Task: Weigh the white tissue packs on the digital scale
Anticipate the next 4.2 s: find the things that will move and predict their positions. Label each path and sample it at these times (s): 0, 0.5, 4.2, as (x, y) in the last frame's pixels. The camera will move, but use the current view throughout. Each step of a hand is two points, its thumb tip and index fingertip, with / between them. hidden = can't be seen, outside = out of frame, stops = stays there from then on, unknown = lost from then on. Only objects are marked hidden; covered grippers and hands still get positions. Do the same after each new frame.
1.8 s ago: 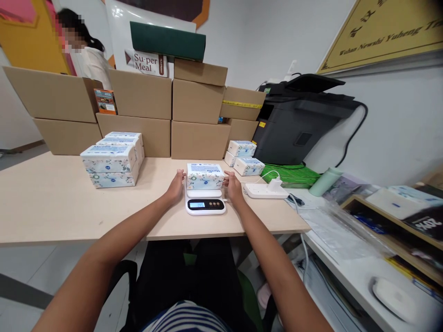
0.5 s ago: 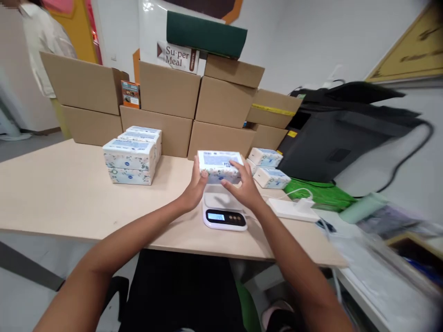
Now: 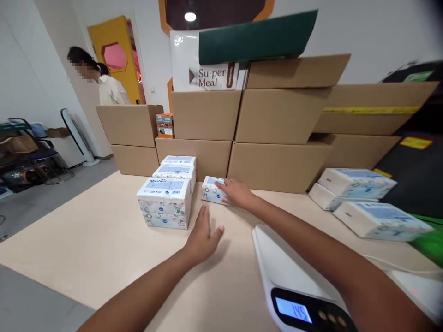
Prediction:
white floral tissue pack: (215, 190) (210, 182) (220, 177)
left hand: (223, 226)/(210, 205) (225, 225)/(217, 207) (244, 215)/(237, 198)
right hand: (222, 200)/(217, 186) (214, 190)/(206, 178) (426, 244)/(365, 217)

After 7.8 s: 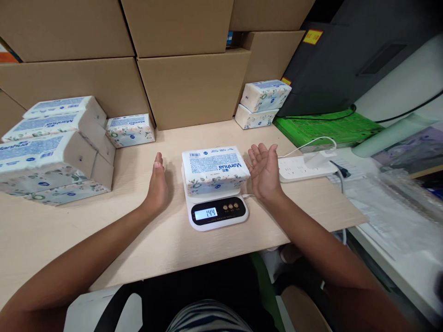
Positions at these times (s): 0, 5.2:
white floral tissue pack: (266, 95) (239, 118)
left hand: (154, 160)/(160, 150) (175, 113)/(199, 108)
right hand: (279, 143)/(259, 138) (274, 152)/(241, 117)

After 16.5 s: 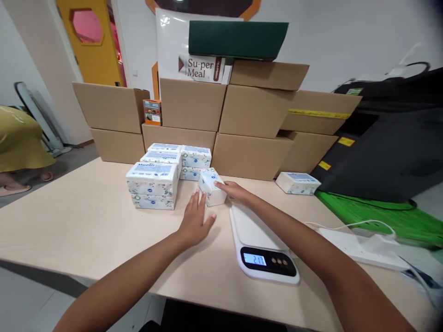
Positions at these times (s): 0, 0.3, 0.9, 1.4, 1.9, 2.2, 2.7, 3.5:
white floral tissue pack: (212, 186) (208, 191) (208, 192) (209, 193) (207, 194) (199, 193) (195, 183) (194, 179)
left hand: (214, 214)/(204, 192) (210, 206)/(199, 191) (218, 220)/(213, 198) (213, 217)/(208, 200) (211, 213)/(200, 198) (217, 228)/(216, 220) (221, 226)/(217, 237) (220, 226)/(220, 234)
right hand: (213, 180)/(215, 185) (209, 188)/(210, 190) (215, 185)/(213, 190) (215, 185)/(214, 190) (205, 194)/(206, 188) (208, 206)/(200, 188) (206, 190)/(192, 182) (203, 187)/(197, 170)

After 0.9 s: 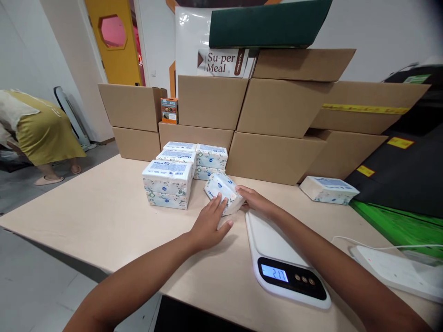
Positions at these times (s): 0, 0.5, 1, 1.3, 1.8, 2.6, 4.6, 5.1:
white floral tissue pack: (224, 193) (224, 194) (221, 195) (213, 194) (210, 183) (209, 178) (216, 174) (216, 174)
white floral tissue pack: (329, 190) (329, 190) (329, 190) (329, 190) (329, 190) (329, 190) (272, 186) (273, 213)
left hand: (232, 223)/(228, 199) (227, 219)/(222, 201) (225, 215)/(213, 199) (231, 232)/(230, 223) (236, 230)/(231, 241) (235, 230)/(234, 239) unknown
right hand: (230, 186)/(227, 191) (231, 186)/(228, 191) (220, 195)/(220, 188) (222, 207)/(214, 188) (221, 191)/(206, 181) (217, 187)/(211, 169) (311, 182)/(298, 176) (362, 237)/(326, 202)

